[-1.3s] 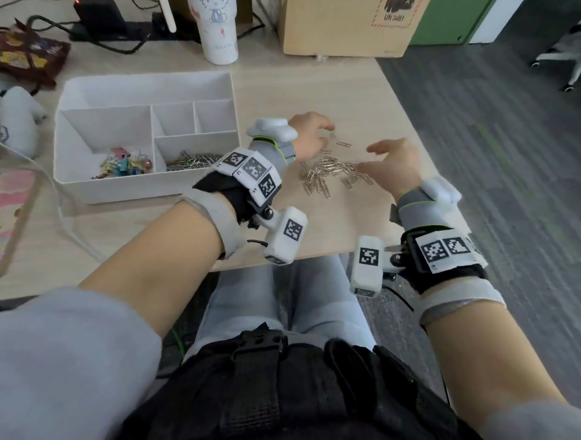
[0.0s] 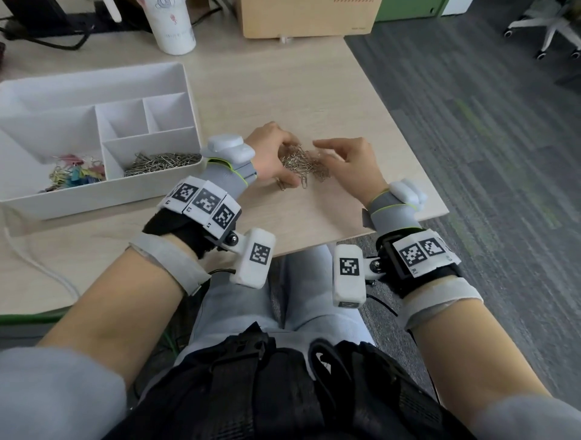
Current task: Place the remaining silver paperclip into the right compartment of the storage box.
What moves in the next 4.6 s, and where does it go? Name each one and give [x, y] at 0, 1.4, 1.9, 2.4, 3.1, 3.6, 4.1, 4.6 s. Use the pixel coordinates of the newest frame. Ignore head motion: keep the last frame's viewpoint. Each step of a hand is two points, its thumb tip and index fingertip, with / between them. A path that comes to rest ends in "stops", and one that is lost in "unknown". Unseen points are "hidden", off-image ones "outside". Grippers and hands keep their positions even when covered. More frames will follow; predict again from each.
large bunch of silver paperclips: [301, 161] [299, 149] [326, 128] [353, 150] [360, 163] [357, 165] [359, 163] [340, 158]
left hand: [301, 184]/[298, 146] [316, 163]/[312, 153] [344, 145]/[343, 137] [345, 114]/[352, 112] [315, 175]/[308, 163] [306, 174]/[301, 157] [308, 163]/[307, 157] [341, 143]/[340, 134]
right hand: [321, 153]/[315, 144] [340, 153]/[328, 148] [339, 137]/[327, 133] [347, 130]/[336, 126] [355, 146]/[340, 140] [353, 148]/[339, 140] [356, 147]/[342, 140] [340, 141]/[326, 138]

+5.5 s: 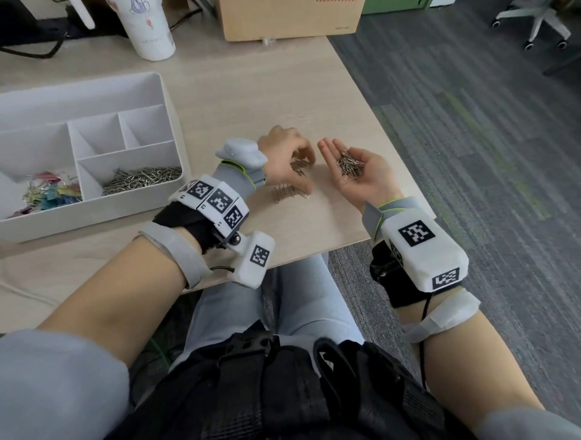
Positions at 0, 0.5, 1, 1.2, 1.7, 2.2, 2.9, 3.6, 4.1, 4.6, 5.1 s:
large bunch of silver paperclips: [350, 166] [333, 172] [331, 175] [333, 174] [322, 165] [311, 158] [168, 162] [136, 184] stops
left hand: [321, 194]/[311, 169] [285, 207]/[286, 174] [287, 184]/[283, 176] [287, 178]/[284, 173] [323, 160]/[320, 151] [292, 119]/[298, 116] [103, 129]/[118, 120] [91, 135]/[116, 126] [174, 135]/[181, 124] [272, 205]/[258, 177] [259, 194]/[262, 171]
right hand: [344, 149]/[331, 139] [332, 158]/[315, 147] [328, 159]/[310, 150] [331, 159]/[313, 149] [312, 153]/[300, 143] [307, 145]/[288, 135] [171, 142]/[140, 150] [162, 115]/[151, 145] [242, 139]/[234, 141] [304, 187]/[307, 171] [304, 194]/[300, 190]

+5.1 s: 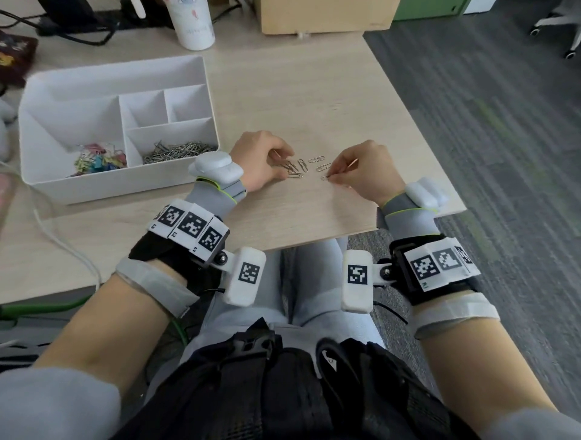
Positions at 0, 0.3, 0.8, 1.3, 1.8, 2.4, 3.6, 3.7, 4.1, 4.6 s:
small bunch of silver paperclips: [306, 167] [305, 166] [309, 164] [307, 165] [308, 152] [333, 159] [296, 139] [278, 132] [198, 138] [159, 154]
left hand: [288, 176]/[292, 154] [298, 182]/[299, 156] [301, 166]/[300, 162] [302, 164]/[296, 162] [303, 153]/[296, 151] [336, 130]/[332, 128] [274, 101]/[275, 106] [234, 87]/[238, 96] [126, 92]/[138, 101] [121, 96]/[134, 105]
right hand: [331, 179]/[327, 175] [315, 168]/[316, 149] [315, 162]/[319, 158] [312, 164]/[316, 162] [325, 148]/[318, 152] [333, 133]/[314, 132] [292, 121]/[264, 118] [272, 113]/[244, 112] [192, 107]/[174, 134] [186, 108]/[165, 134]

